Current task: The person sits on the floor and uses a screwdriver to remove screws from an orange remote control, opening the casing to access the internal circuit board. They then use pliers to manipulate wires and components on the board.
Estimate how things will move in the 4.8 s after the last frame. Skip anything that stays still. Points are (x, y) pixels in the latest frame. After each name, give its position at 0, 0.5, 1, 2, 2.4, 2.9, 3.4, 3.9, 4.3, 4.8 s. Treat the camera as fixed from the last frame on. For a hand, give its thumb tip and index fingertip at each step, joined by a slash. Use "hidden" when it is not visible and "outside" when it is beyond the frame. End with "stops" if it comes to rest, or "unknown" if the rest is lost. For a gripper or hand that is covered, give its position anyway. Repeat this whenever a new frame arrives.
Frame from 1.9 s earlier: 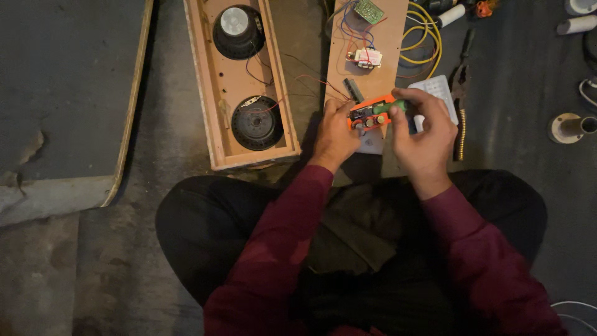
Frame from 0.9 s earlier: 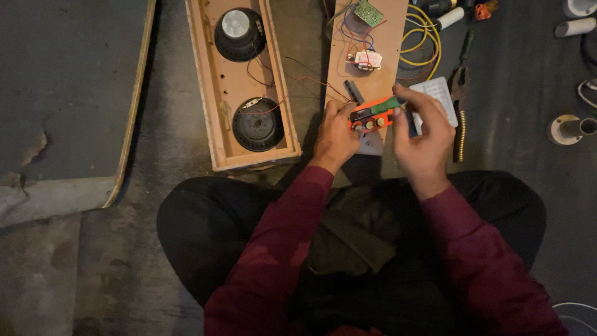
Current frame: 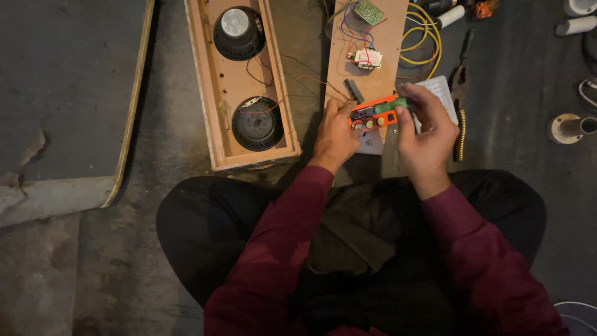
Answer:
green-handled screwdriver: (384, 107) (382, 107) (382, 107) (381, 108) (385, 106) (384, 107) (409, 102) (411, 108) stops
left hand: (359, 132)/(355, 101) (359, 130)/(354, 100) (359, 131)/(354, 101) (358, 131)/(355, 100) (358, 130)/(354, 101) (358, 131)/(355, 100) (360, 132)/(357, 101) (358, 133)/(352, 101) (373, 125)/(373, 102) (372, 118)/(373, 107)
right hand: (398, 106)/(408, 83) (395, 105)/(403, 86) (399, 109)/(400, 91) (391, 109)/(398, 88) (397, 106)/(404, 81) (393, 108)/(400, 88) (430, 102)/(437, 87) (446, 103)/(449, 83) stops

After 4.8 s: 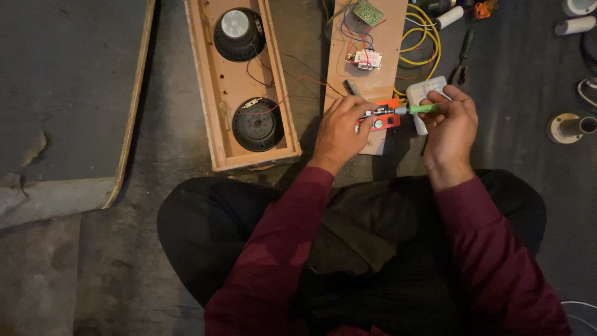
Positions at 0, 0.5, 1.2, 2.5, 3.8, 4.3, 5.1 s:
green-handled screwdriver: (411, 110) (412, 110) (412, 111) (395, 158) (386, 133) (390, 131) (402, 118)
orange plastic casing with knobs: (381, 116) (381, 115) (368, 118) (377, 108) (357, 121) (357, 117) (373, 114)
narrow blue-green circuit board: (377, 111) (377, 111) (367, 113) (372, 115) (360, 135) (356, 131) (366, 126)
left hand: (373, 118)/(374, 107) (371, 116)/(372, 107) (348, 158)/(346, 151) (356, 125)/(361, 105) (369, 110)/(358, 80) (354, 99)/(368, 93) (365, 109)/(367, 97)
right hand: (449, 105)/(447, 86) (446, 105)/(449, 87) (446, 105)/(449, 86) (386, 112)/(380, 117) (363, 134)/(364, 133) (364, 119)/(361, 126) (372, 110)/(380, 99)

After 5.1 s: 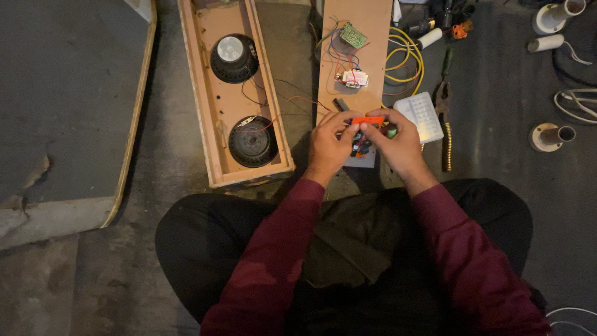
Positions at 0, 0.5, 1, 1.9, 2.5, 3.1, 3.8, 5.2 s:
green-handled screwdriver: (391, 133) (392, 135) (389, 135) (392, 133) (406, 144) (420, 155) (418, 157) hidden
orange plastic casing with knobs: (364, 131) (360, 131) (365, 134) (370, 128) (374, 124) (366, 113) (367, 116) (398, 110)
narrow blue-green circuit board: (357, 142) (355, 139) (358, 136) (361, 124) (368, 120) (356, 113) (355, 118) (341, 120)
left hand: (355, 126)/(357, 115) (348, 122)/(349, 112) (349, 118)/(343, 103) (362, 131)/(356, 116) (370, 133)/(363, 118) (352, 129)/(347, 117) (352, 135)/(349, 118) (334, 124)/(353, 113)
right hand: (363, 127)/(369, 116) (368, 125)/(374, 109) (361, 133)/(367, 124) (379, 124)/(376, 125) (386, 117)/(384, 113) (357, 140)/(366, 124) (356, 142)/(370, 126) (380, 129)/(393, 124)

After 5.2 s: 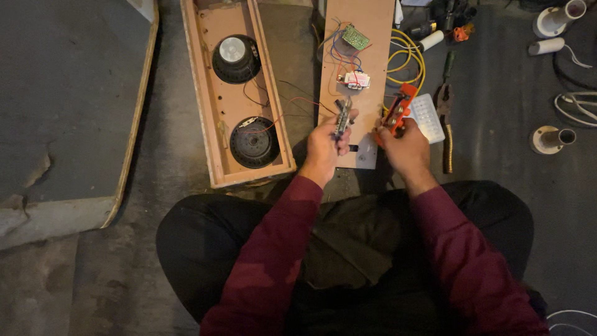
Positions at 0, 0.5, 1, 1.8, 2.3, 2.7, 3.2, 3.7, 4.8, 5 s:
orange plastic casing with knobs: (399, 109) (401, 111) (398, 95) stops
narrow blue-green circuit board: (342, 119) (344, 126) (359, 123) (368, 118) (362, 115) (362, 114) (363, 112) (365, 113) (362, 116) (361, 117)
left hand: (335, 124)/(355, 113) (337, 124)/(356, 126) (349, 128)/(354, 113) (353, 123)/(359, 112) (355, 127)/(356, 107) (354, 122)/(355, 109) (353, 121)/(355, 109) (352, 114)/(355, 108) (354, 127)/(355, 107) (350, 127)/(354, 108)
right hand: (381, 129)/(394, 124) (382, 127)/(414, 112) (369, 123)/(370, 110) (381, 117)/(378, 114) (379, 115)/(378, 105) (377, 115)/(379, 104) (378, 116)/(379, 106) (378, 115)/(377, 110) (375, 120)/(376, 112) (374, 122)/(375, 111)

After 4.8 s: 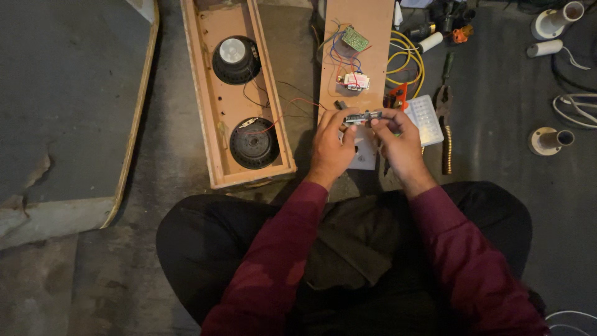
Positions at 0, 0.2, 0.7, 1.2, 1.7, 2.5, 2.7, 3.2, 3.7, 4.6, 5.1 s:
green-handled screwdriver: (386, 164) (387, 164) (394, 137) (394, 136) (394, 136) (386, 159) (392, 139) (392, 139) (392, 139) (391, 138) (385, 164)
left hand: (354, 128)/(355, 109) (350, 129)/(354, 110) (357, 129)/(355, 113) (348, 125)/(354, 114) (355, 131)/(358, 121) (358, 129)/(357, 126) (357, 129)/(356, 127) (355, 128)/(354, 125) stops
right hand: (375, 121)/(376, 113) (374, 123)/(375, 112) (373, 124)/(376, 111) (371, 124)/(376, 108) (374, 123)/(377, 102) (373, 128)/(368, 117) (366, 126)/(363, 116) stops

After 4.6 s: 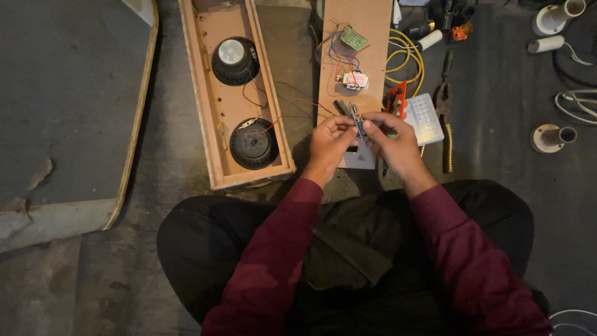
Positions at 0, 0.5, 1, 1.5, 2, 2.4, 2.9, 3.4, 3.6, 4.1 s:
green-handled screwdriver: (391, 137) (384, 163) (391, 136) (390, 135) (390, 135) (388, 137) (388, 136) (387, 136) (387, 136) (387, 160)
left hand: (355, 128)/(354, 123) (356, 131)/(355, 120) (356, 132)/(354, 119) (357, 132)/(355, 118) (357, 131)/(354, 120) (351, 132)/(353, 118) (351, 123)/(351, 113) (350, 123)/(349, 113) (351, 123)/(347, 104) (354, 129)/(361, 112)
right hand: (365, 124)/(362, 119) (367, 122)/(362, 116) (365, 124)/(364, 119) (366, 123)/(365, 118) (366, 125)/(365, 121) (361, 127)/(365, 121) (362, 129)/(363, 121) (363, 130)/(363, 122) (363, 128)/(362, 122) (377, 117)/(372, 118)

